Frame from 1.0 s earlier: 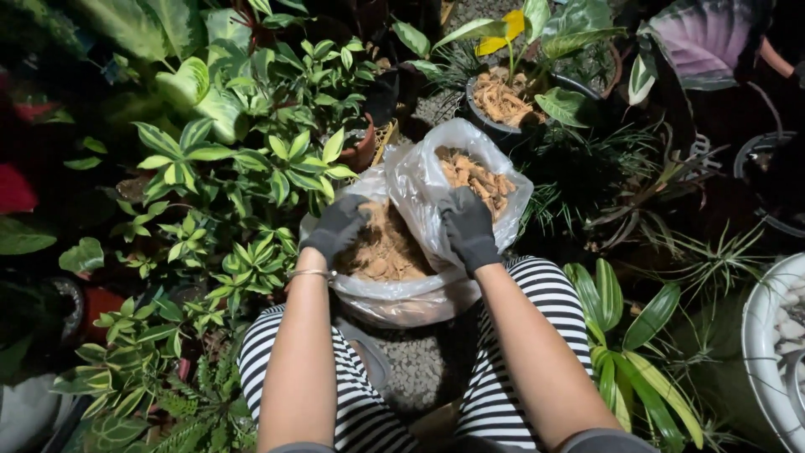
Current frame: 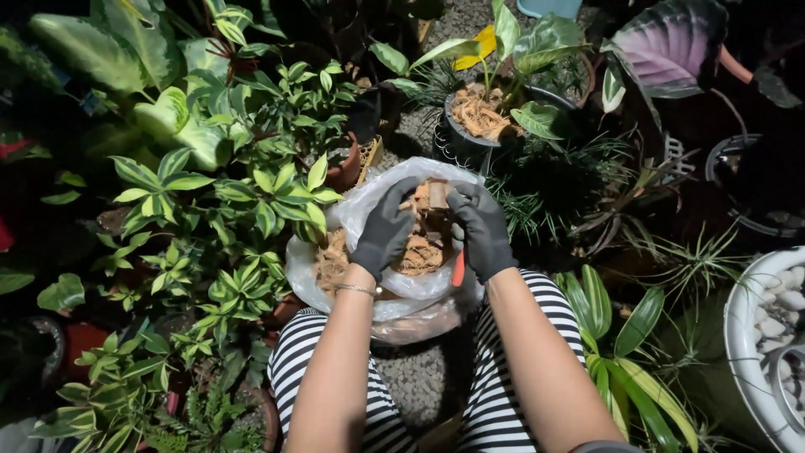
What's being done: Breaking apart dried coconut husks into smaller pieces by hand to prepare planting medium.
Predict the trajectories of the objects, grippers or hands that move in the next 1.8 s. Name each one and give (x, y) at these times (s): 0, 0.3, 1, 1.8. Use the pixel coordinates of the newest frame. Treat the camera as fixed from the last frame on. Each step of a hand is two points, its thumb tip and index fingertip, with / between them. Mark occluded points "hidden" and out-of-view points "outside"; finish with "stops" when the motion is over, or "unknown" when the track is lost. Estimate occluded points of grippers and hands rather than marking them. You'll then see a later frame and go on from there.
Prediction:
left hand: (410, 218)/(416, 178) (417, 199)/(423, 184) (406, 189)/(419, 176) (425, 182)/(428, 172)
right hand: (450, 192)/(453, 191) (436, 206)/(438, 192) (438, 223)/(441, 181) (425, 223)/(439, 178)

